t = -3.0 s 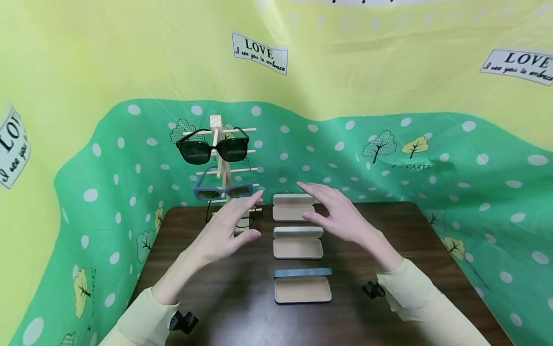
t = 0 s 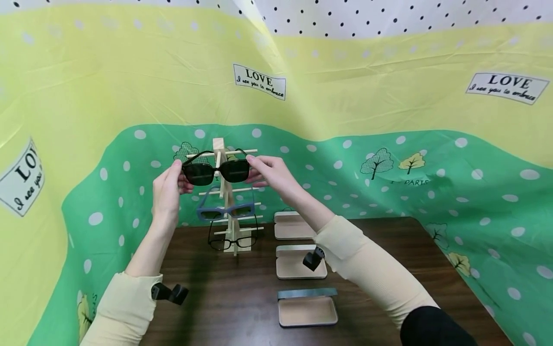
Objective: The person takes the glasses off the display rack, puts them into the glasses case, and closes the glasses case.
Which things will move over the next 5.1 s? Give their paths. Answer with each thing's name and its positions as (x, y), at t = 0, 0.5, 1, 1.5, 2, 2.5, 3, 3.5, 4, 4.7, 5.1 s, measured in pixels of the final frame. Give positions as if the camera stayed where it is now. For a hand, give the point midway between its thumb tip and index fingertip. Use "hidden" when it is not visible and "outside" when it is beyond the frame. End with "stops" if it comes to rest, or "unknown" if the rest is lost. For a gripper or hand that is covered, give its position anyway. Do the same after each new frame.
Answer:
black sunglasses: (217, 171) (218, 169) (222, 167) (246, 173) (274, 188) (286, 204) (288, 212) (291, 221) (293, 228) (294, 231) (296, 233)
left hand: (191, 169) (189, 167) (193, 159) (216, 165) (242, 172) (260, 191) (269, 203) (274, 214) (277, 219) (280, 225) (281, 227)
right hand: (253, 163) (253, 158) (259, 155) (282, 160) (308, 177) (319, 195) (322, 205) (326, 213) (327, 219) (328, 222) (330, 223)

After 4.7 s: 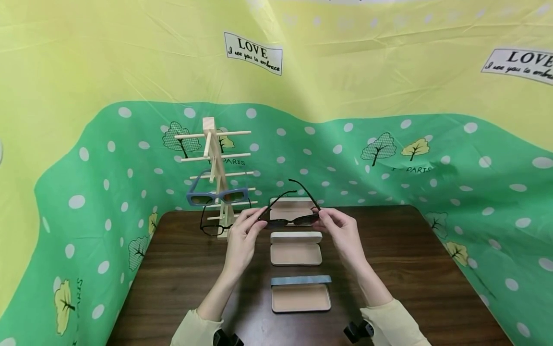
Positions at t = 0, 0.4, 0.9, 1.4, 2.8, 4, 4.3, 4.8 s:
black sunglasses: (289, 221) (292, 223) (292, 226) (294, 228) (294, 238) (298, 271) (299, 280) (299, 291)
left hand: (275, 214) (275, 217) (278, 219) (281, 222) (280, 231) (283, 269) (284, 278) (285, 287)
right hand: (326, 212) (328, 213) (328, 215) (329, 217) (326, 231) (329, 264) (330, 273) (331, 283)

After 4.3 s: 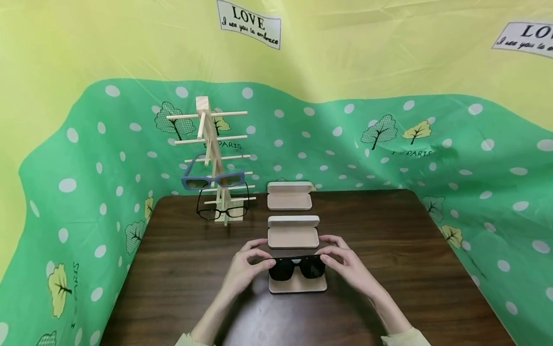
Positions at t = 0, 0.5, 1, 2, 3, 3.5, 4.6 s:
black sunglasses: (296, 265) (297, 275) (297, 278) (297, 274) stops
left hand: (282, 263) (283, 272) (284, 275) (282, 270) stops
right hand: (328, 258) (328, 268) (328, 272) (327, 268) stops

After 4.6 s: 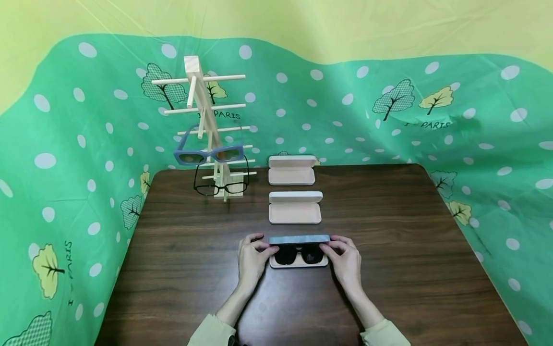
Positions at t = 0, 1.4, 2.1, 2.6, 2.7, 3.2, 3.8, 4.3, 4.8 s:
left hand: (284, 250) (280, 246) (275, 232) (283, 239) stops
right hand: (333, 247) (339, 245) (340, 228) (336, 243) (336, 243) (327, 240) stops

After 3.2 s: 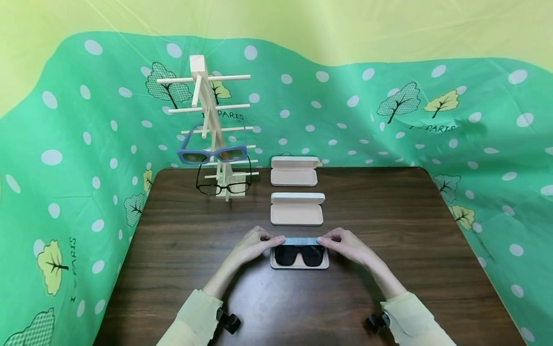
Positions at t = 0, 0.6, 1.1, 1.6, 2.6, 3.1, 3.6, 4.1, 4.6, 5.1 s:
left hand: (287, 241) (285, 240) (286, 240) (285, 242) (285, 244) (285, 245) (285, 248) (286, 253) stops
right hand: (329, 242) (329, 240) (329, 241) (328, 242) (328, 247) (326, 249) (326, 252) stops

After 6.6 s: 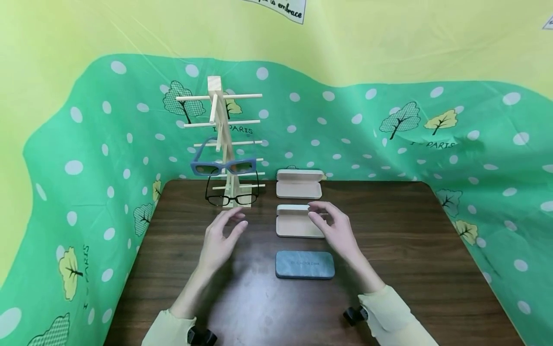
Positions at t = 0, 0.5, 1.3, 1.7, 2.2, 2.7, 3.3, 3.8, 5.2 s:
blue-framed sunglasses: (225, 166) (225, 166) (225, 166) (225, 166) (225, 166) (224, 169) (225, 170) (225, 177) (259, 199)
left hand: (252, 217) (239, 207) (221, 197) (210, 191) (194, 176) (195, 165) (199, 166) (199, 174) (231, 196)
right hand: (318, 210) (307, 198) (293, 181) (284, 172) (274, 162) (264, 160) (261, 163) (264, 166) (297, 183)

